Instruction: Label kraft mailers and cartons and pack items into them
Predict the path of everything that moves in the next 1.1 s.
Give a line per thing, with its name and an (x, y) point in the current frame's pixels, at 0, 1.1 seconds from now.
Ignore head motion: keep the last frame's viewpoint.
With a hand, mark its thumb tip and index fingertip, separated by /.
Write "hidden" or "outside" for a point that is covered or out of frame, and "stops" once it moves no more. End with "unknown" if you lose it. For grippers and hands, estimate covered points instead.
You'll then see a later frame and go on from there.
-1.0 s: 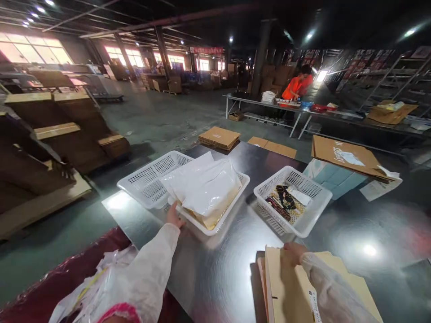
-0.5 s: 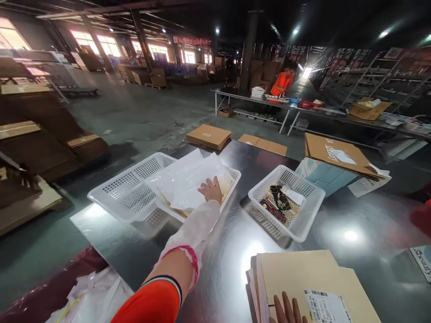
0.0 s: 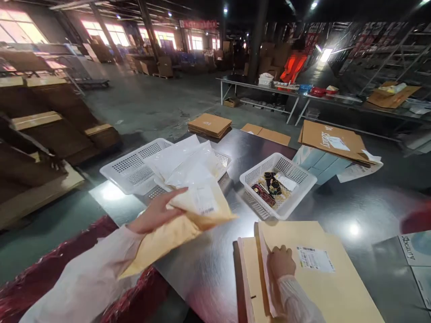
kraft mailer with shipping label: (306, 269) (243, 285)
yellow and white flat packet: (185, 220) (181, 290)
left hand: (187, 207)/(189, 188) (199, 281)/(201, 281)
right hand: (271, 252)/(270, 254) (205, 266)/(208, 247)

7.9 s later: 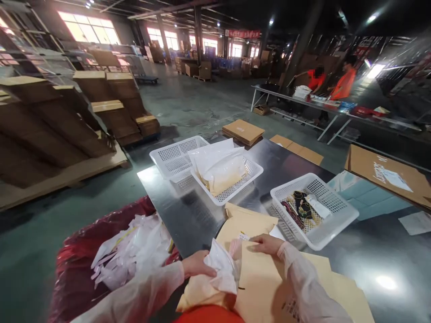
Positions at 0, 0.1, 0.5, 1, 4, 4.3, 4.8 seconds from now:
kraft mailer with shipping label: (263, 283) (265, 291) (223, 285) (235, 292) (239, 239) stops
kraft mailer with shipping label: (330, 292) (330, 292) (330, 292) (330, 292) (330, 292) (330, 292) outside
yellow and white flat packet: (219, 166) (219, 166) (219, 166) (219, 166) (219, 165) (232, 169) (245, 201)
right hand: (248, 244)/(255, 245) (247, 257)/(259, 256) unknown

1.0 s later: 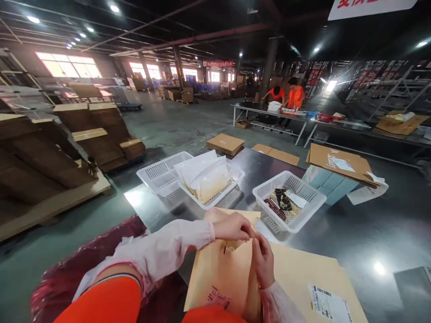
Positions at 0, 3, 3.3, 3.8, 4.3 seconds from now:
kraft mailer with shipping label: (222, 274) (225, 232) stops
kraft mailer with shipping label: (313, 287) (313, 287) (313, 287) (333, 313) outside
yellow and white flat packet: (207, 177) (204, 174) (217, 176) (225, 196) (265, 303)
left hand: (253, 240)/(252, 237) (222, 184)/(218, 173) (217, 179)/(215, 166) (219, 203)/(226, 182) outside/(291, 322)
right hand: (253, 240)/(250, 235) (277, 236)/(280, 239) unknown

